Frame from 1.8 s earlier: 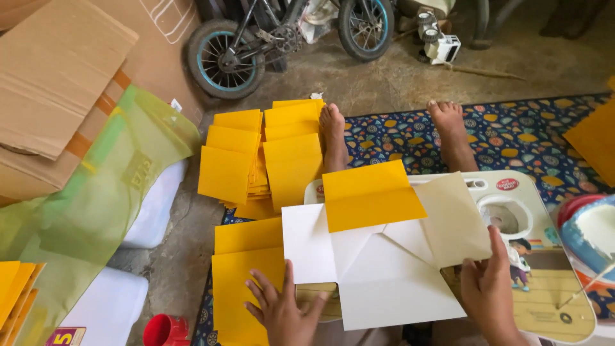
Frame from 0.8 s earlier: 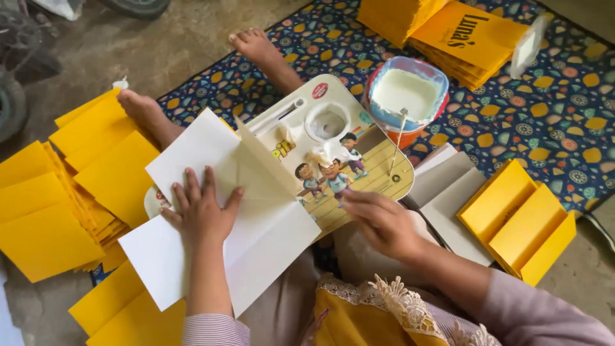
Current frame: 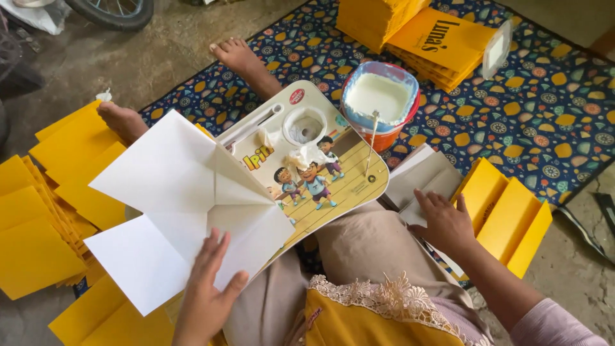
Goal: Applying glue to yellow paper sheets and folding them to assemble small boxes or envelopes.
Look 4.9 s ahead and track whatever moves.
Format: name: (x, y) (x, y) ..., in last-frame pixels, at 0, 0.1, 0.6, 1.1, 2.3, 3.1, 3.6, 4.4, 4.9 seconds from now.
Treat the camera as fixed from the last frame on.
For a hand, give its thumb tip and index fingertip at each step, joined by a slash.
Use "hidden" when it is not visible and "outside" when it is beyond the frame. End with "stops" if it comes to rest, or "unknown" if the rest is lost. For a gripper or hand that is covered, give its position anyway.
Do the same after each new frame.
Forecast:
yellow paper bag with white inner flaps: (197, 213) (194, 213) (206, 214) (212, 245) (236, 228) stops
grey cardboard insert: (430, 200) (430, 200) (440, 198) (350, 176) (234, 225) stops
left hand: (247, 273)/(226, 234) (259, 286)/(238, 242) (255, 282)/(260, 262) (254, 319)/(243, 294) (244, 259)/(225, 241) (241, 258)/(220, 243) (252, 228)/(237, 206) (258, 220)/(244, 200) (257, 221)/(243, 200)
right hand: (411, 229)/(419, 189) (411, 231)/(419, 191) (433, 217)/(422, 198) (375, 232)/(364, 209) (270, 240)/(263, 220) (273, 237)/(263, 219) stops

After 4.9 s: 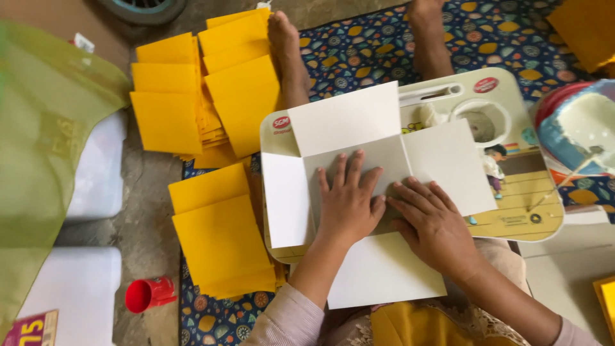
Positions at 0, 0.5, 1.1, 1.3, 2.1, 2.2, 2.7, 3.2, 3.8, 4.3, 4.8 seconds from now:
thin glue applicator stick: (563, 181) (563, 181) (563, 181) (582, 171) outside outside outside (588, 147) (445, 214) (506, 202) (449, 216)
left hand: (381, 197)/(377, 169) (396, 170)/(395, 161) (426, 192)/(411, 153) stops
right hand: (396, 221)/(393, 196) (395, 223)/(394, 200) (587, 206)/(580, 190) (554, 221)/(534, 203) outside outside outside outside (482, 227)/(485, 227) (555, 215)/(565, 216) (474, 229)/(479, 230)

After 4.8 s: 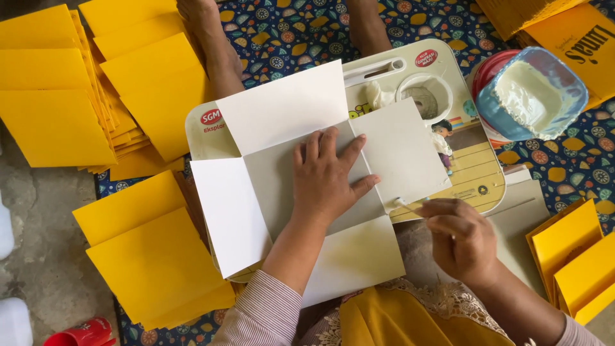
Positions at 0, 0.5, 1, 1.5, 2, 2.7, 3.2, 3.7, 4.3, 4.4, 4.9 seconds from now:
thin glue applicator stick: (413, 209) (461, 186) (448, 164) (420, 104) (439, 143) (557, 135) (541, 101) (549, 94) (412, 113) (409, 113) (439, 105)
right hand: (433, 213)/(440, 216) (494, 192)/(505, 191) (473, 169)/(481, 172) (444, 109)/(441, 105) (463, 149)/(463, 147) (589, 151)/(606, 152) (565, 105)/(564, 111) (602, 107)/outside (438, 113)/(445, 111) (438, 113)/(444, 111) (480, 115)/(485, 119)

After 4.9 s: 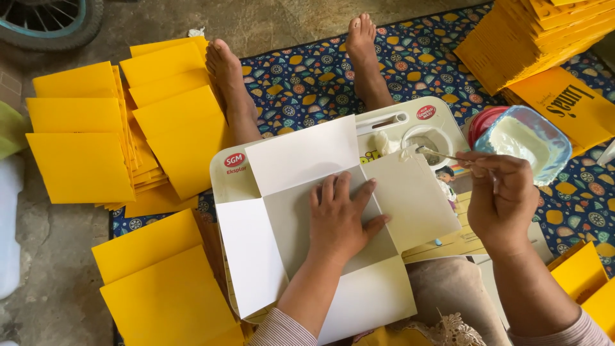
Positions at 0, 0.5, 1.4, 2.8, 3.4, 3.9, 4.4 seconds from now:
thin glue applicator stick: (442, 155) (380, 175) (451, 152) (476, 142) (552, 183) (546, 197) (539, 204)
right hand: (478, 164)/(483, 168) (401, 190)/(399, 188) (487, 159)/(494, 162) (518, 139)/(532, 141) (578, 204)/(590, 218) (548, 224)/(567, 234) (577, 222)/(583, 236)

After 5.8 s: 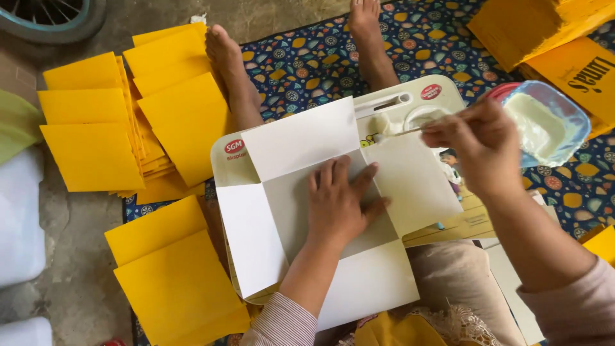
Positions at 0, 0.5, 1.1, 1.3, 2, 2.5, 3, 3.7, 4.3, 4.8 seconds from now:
thin glue applicator stick: (404, 133) (380, 143) (377, 145) (393, 138) (439, 120) (388, 143) (458, 122) (475, 130) (474, 142) (464, 149)
right hand: (452, 116)/(459, 120) (413, 130)/(422, 130) (396, 136)/(414, 138) (409, 131)/(427, 131) (461, 107)/(477, 112) (409, 133)/(425, 133) (486, 109)/(503, 119) (475, 127)/(497, 135) (477, 133)/(497, 141) (476, 139)/(499, 146)

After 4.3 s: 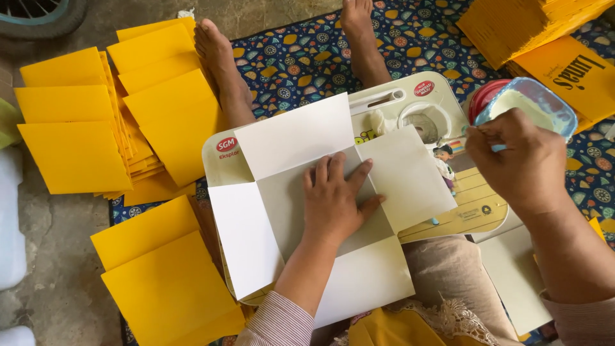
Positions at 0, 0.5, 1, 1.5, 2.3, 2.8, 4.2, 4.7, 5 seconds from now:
yellow paper bag with white inner flaps: (325, 208) (325, 208) (324, 207) (324, 207) (324, 206) (326, 207) (324, 206) (312, 214) (309, 217)
grey cardboard insert: (325, 208) (325, 208) (324, 207) (324, 207) (324, 206) (326, 207) (323, 206) (316, 217) (315, 223)
thin glue applicator stick: (466, 138) (456, 146) (439, 149) (437, 158) (552, 155) (529, 167) (519, 172) stops
left hand: (383, 197)/(368, 162) (382, 196)/(368, 162) (382, 196)/(368, 162) (382, 196)/(367, 162) (381, 197)/(367, 162) (380, 195)/(361, 159) (350, 178)/(340, 147) (286, 160)/(294, 133) (280, 164)/(291, 137)
right hand: (469, 130)/(488, 137) (467, 136)/(489, 142) (454, 141)/(474, 145) (454, 156)/(474, 157) (565, 174)/(581, 180) (504, 196)/(520, 187) (403, 193)/(401, 168) (342, 186)/(341, 158) (326, 204)/(335, 163)

